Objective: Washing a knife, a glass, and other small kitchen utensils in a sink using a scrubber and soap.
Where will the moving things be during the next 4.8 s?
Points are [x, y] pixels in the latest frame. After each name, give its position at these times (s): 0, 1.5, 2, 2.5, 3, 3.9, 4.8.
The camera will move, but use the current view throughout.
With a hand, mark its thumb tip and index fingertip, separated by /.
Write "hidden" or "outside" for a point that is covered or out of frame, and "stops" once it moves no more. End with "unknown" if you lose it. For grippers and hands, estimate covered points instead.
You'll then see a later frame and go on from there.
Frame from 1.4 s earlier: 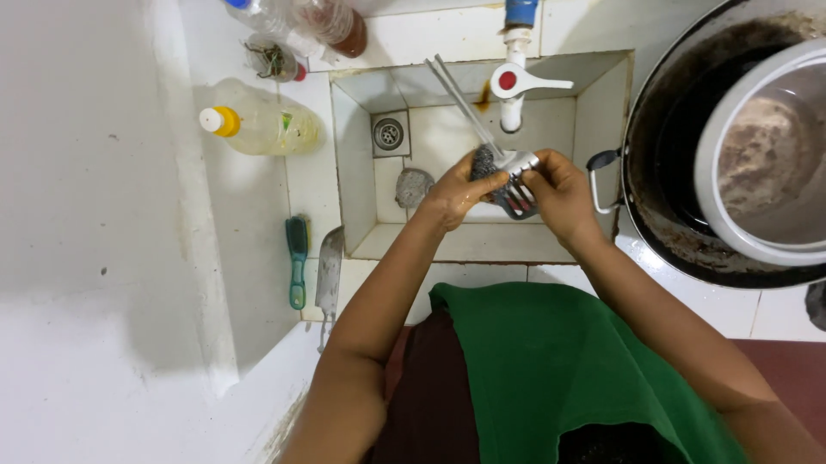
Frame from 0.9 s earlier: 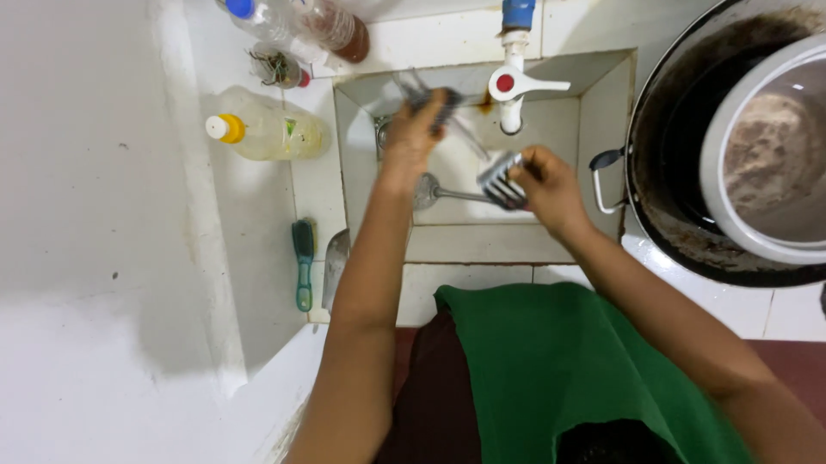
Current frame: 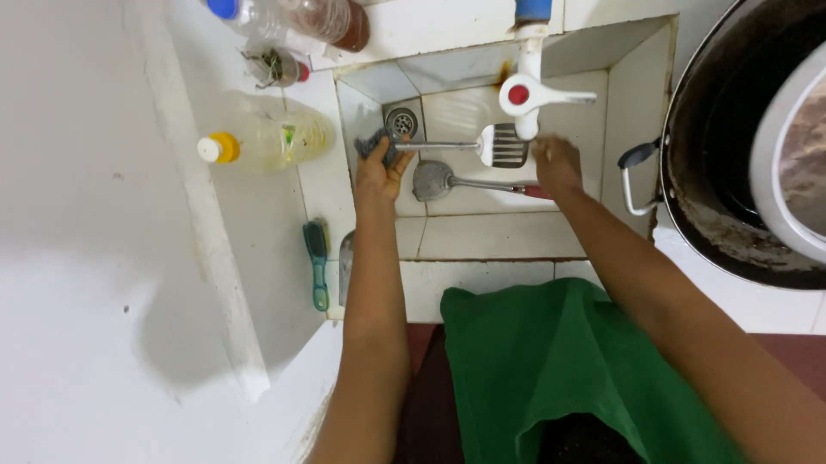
slotted metal spatula: [475, 146] [443, 156] stops
red-handled metal spatula: [470, 183] [519, 230] [492, 237] [518, 219] [514, 229] [496, 166] [532, 184]
dark grey scrubber: [376, 144] [474, 96] hidden hidden hidden hidden hidden
left hand: [388, 137]/[379, 137] [475, 104]/[475, 90] [511, 147]/[515, 128] [455, 101]/[467, 70] [533, 96]/[526, 110] [509, 89]/[513, 77] [534, 113]/[527, 92]
right hand: [532, 148]/[538, 147] [576, 242]/[590, 239] [536, 221]/[536, 208] [557, 216]/[545, 206] [539, 211]/[524, 182] [500, 162]/[510, 178] [528, 152]/[529, 155]

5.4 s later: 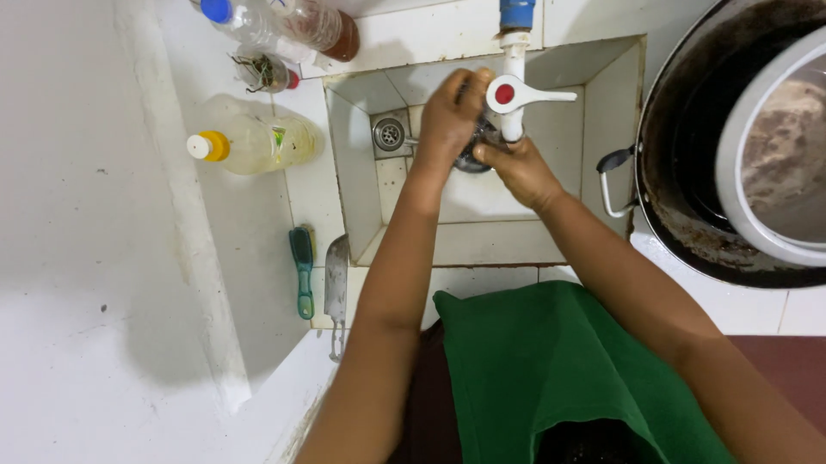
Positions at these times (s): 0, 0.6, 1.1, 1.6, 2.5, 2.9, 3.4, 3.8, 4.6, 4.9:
red-handled metal spatula: [483, 152] [510, 200] hidden hidden [505, 170] [510, 168] [512, 166] [497, 162] [492, 163] [455, 195]
dark grey scrubber: [470, 90] hidden hidden hidden hidden hidden hidden hidden [469, 135] hidden
left hand: [482, 78]/[484, 92] [537, 123]/[518, 137] [553, 124]/[507, 103] [504, 155]/[515, 116] [506, 113]/[495, 116] [522, 98]/[517, 96] [555, 112]/[518, 128] [499, 122]/[481, 131] [462, 87]/[469, 104] [526, 134]/[510, 125]
right hand: [473, 152]/[477, 143] [475, 166]/[471, 166] [485, 168]/[484, 166] [490, 169]/[484, 162] [491, 154]/[499, 151] [500, 153]/[503, 147] [491, 167]/[490, 164] [496, 152]/[495, 141] [501, 144]/[512, 134] [507, 160]/[501, 143]

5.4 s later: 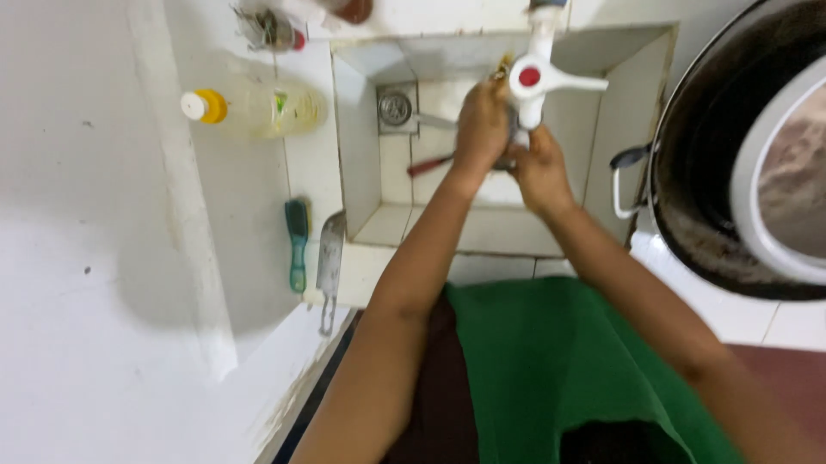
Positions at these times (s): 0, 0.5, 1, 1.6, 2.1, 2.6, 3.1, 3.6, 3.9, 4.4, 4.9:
red-handled metal spatula: [454, 157] [443, 128] [451, 132] [474, 128] [500, 127] [503, 115] [500, 123] [482, 121] [490, 135] [481, 137] [465, 160]
dark grey scrubber: hidden hidden hidden [536, 101] [488, 120] [509, 115] [493, 125] [495, 119] [497, 114] [465, 114] [529, 109]
left hand: [503, 89]/[501, 97] [515, 78]/[520, 70] [520, 69]/[514, 90] [539, 109]/[533, 84] [496, 112]/[479, 111] [515, 110]/[498, 110] [495, 109]/[485, 112] [522, 131]/[514, 127] [497, 95]/[492, 95] [450, 82]/[456, 86] [546, 125]/[523, 90]
right hand: [506, 151]/[505, 117] [510, 141]/[517, 152] [513, 138]/[522, 151] [537, 129]/[541, 112] [547, 131]/[556, 108] [542, 130]/[554, 100] [544, 137]/[553, 108] [538, 131]/[550, 104] [523, 147]/[534, 132] [535, 135]/[536, 124] [537, 85]/[525, 62]

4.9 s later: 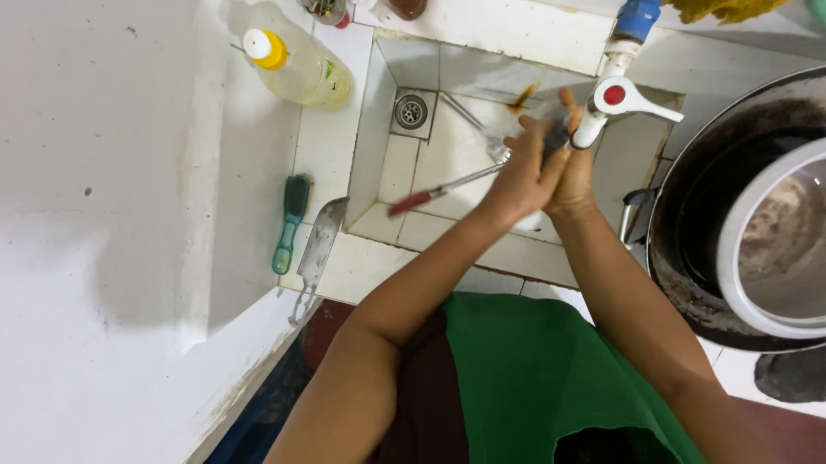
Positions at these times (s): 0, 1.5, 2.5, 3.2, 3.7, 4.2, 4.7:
red-handled metal spatula: [488, 171] [452, 175] [467, 172] [485, 156] [465, 185] [544, 145] [539, 160]
dark grey scrubber: [556, 137] [531, 124] [554, 134] [560, 142] [535, 141] [440, 169] [530, 123]
left hand: [570, 154]/[554, 118] [531, 132]/[527, 111] [547, 146]/[560, 129] [545, 154]/[560, 129] [538, 154]/[529, 139] [442, 161]/[441, 145] [538, 116]/[528, 94]
right hand: [574, 116]/[564, 93] [565, 116]/[542, 100] [591, 101]/[531, 97] [612, 117]/[571, 104] [594, 127]/[578, 114] [625, 103]/[628, 92] [568, 125]/[534, 98]

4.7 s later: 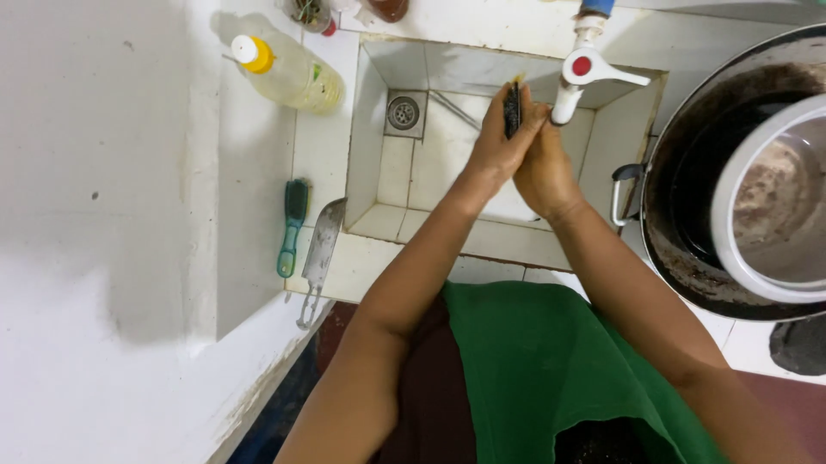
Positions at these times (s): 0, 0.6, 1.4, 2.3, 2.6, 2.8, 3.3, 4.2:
red-handled metal spatula: [526, 148] [522, 165] [498, 134] [483, 132] [474, 146] [491, 139] [479, 135] [486, 148]
dark grey scrubber: [512, 111] [467, 84] [566, 145] [527, 153] [544, 143] [565, 160] [548, 162] [449, 115]
left hand: [518, 103]/[509, 85] [500, 72]/[489, 73] [562, 165]/[565, 132] [536, 164]/[539, 145] [556, 157]/[559, 135] [583, 183]/[594, 152] [535, 170]/[546, 126] [465, 112]/[455, 101]
right hand: [547, 109]/[514, 87] [520, 137]/[530, 123] [582, 96]/[535, 105] [596, 126]/[556, 105] [607, 134]/[533, 110] [606, 135]/[558, 131] [572, 150]/[555, 132] [551, 107]/[524, 103]

